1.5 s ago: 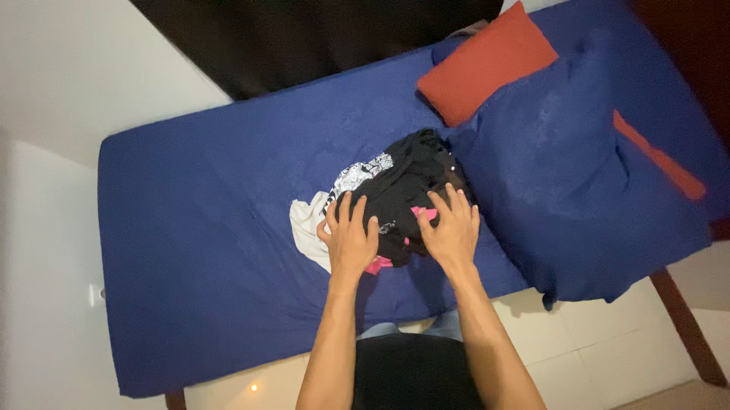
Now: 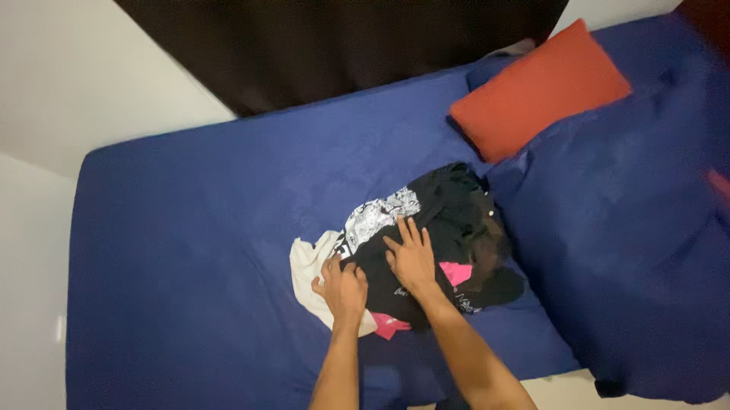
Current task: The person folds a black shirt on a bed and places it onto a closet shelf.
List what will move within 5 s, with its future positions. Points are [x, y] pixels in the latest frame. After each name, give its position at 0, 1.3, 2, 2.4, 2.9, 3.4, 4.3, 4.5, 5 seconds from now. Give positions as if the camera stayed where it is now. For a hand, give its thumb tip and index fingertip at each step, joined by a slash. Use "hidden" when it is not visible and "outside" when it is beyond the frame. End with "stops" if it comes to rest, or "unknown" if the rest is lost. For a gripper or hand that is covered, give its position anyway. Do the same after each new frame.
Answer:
black T-shirt with white print: [394, 237] [399, 244] [395, 257] [394, 259] stops
left hand: [360, 273]/[352, 266] [371, 303]/[362, 289] [357, 342]/[362, 322] [376, 368]/[374, 337] [349, 360]/[362, 334] [389, 361]/[388, 345] [392, 372]/[390, 355] [388, 379]/[384, 367] [363, 359]/[363, 342]
right hand: [388, 256]/[385, 238] [393, 294]/[397, 287] [428, 322]/[428, 290] [401, 352]/[394, 328] [423, 343]/[425, 328] [407, 360]/[402, 339] [419, 368]/[412, 345] [432, 364]/[425, 342] [403, 373]/[407, 355]

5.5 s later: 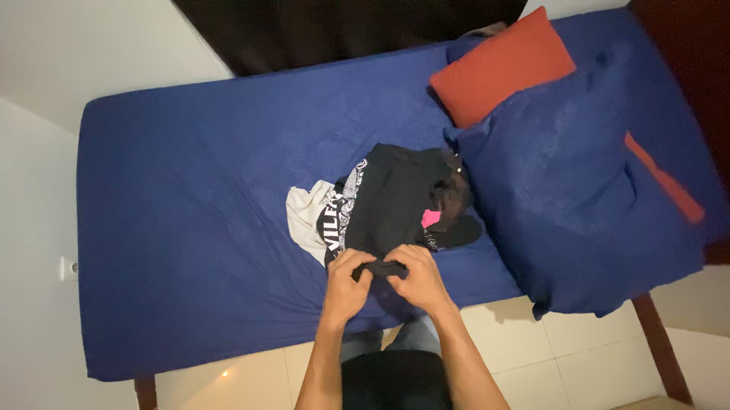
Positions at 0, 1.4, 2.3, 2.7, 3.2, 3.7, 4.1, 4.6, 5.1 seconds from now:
black T-shirt with white print: [379, 211] [375, 218] [382, 234] [409, 232] [405, 234] [404, 239] [405, 243] stops
left hand: [369, 271]/[370, 260] [324, 279]/[326, 263] [310, 357]/[306, 347] [401, 298]/[385, 294] [441, 290]/[433, 279] [409, 303]/[398, 291] [441, 294]/[431, 279] [439, 293]/[430, 285] [450, 299]/[439, 297]
right hand: [390, 277]/[389, 263] [378, 270]/[371, 258] [470, 227]/[465, 210] [485, 233]/[477, 220] [461, 281]/[450, 269] [458, 273]/[449, 263] [462, 283]/[450, 268] [454, 283]/[447, 274] [457, 271]/[445, 264]

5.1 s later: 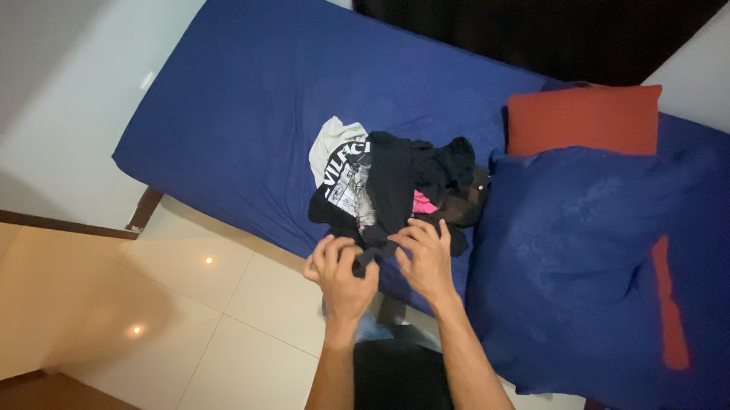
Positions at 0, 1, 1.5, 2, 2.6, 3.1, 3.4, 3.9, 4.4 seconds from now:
black T-shirt with white print: [367, 203] [357, 208] [354, 219] [358, 220] [358, 228] [361, 228] [365, 230] stops
left hand: [373, 263]/[364, 255] [359, 265]/[359, 257] [371, 268]/[358, 254] [372, 279]/[375, 273] [375, 270]/[376, 266] [375, 261]/[374, 251] [362, 262]/[363, 252] [378, 259]/[374, 250] [383, 270]/[378, 252]
right hand: [398, 252]/[392, 240] [375, 258]/[371, 246] [382, 252]/[380, 240] [388, 255]/[380, 238] [388, 260]/[380, 241] [395, 249]/[389, 235] [412, 242]/[411, 230] [394, 252]/[394, 240] [400, 256]/[396, 244]

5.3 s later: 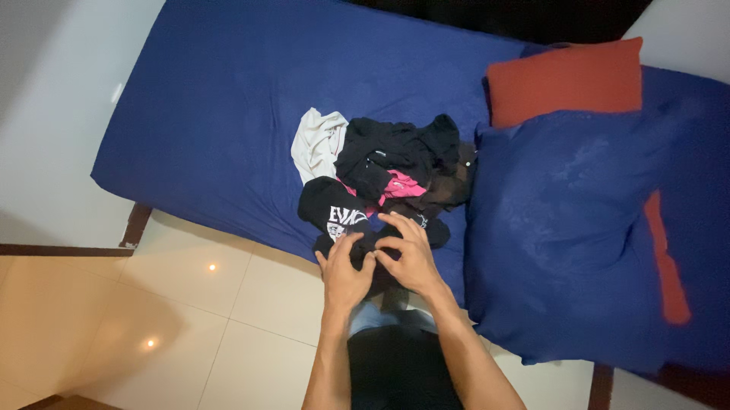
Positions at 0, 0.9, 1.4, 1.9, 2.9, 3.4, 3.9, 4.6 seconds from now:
black T-shirt with white print: [351, 228] [354, 234] [355, 231] [353, 227] [351, 234] [355, 240] [359, 245] [372, 249]
left hand: [371, 258]/[360, 236] [350, 251]/[357, 238] [359, 254]/[360, 244] [381, 264]/[370, 242] [365, 266]/[363, 246] [366, 280]/[369, 262] [393, 294]/[390, 287] [375, 254]/[375, 247]
right hand: [378, 256]/[379, 249] [385, 258]/[384, 247] [384, 256]/[383, 245] [386, 248]/[387, 243] [381, 256]/[381, 250] [397, 241]/[390, 231] [398, 252]/[394, 253] [393, 261]/[395, 242]

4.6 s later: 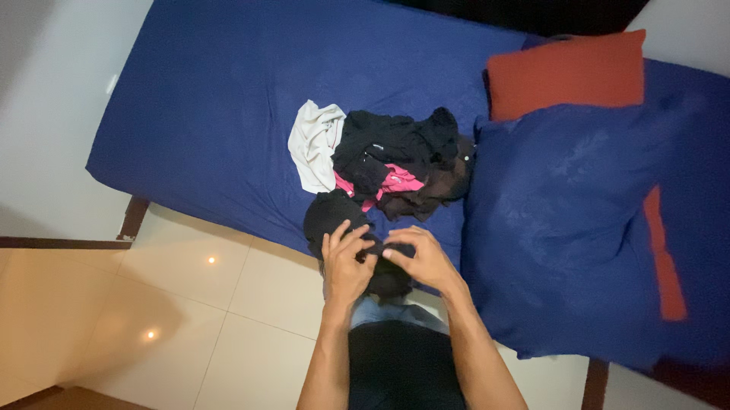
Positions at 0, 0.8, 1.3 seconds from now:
black T-shirt with white print: [367, 245] [395, 258] [395, 266]
left hand: [371, 250]/[371, 243] [382, 270]/[367, 253] [339, 263]/[342, 251]
right hand: [388, 257]/[391, 238] [452, 227]/[451, 225] [450, 237]/[450, 234]

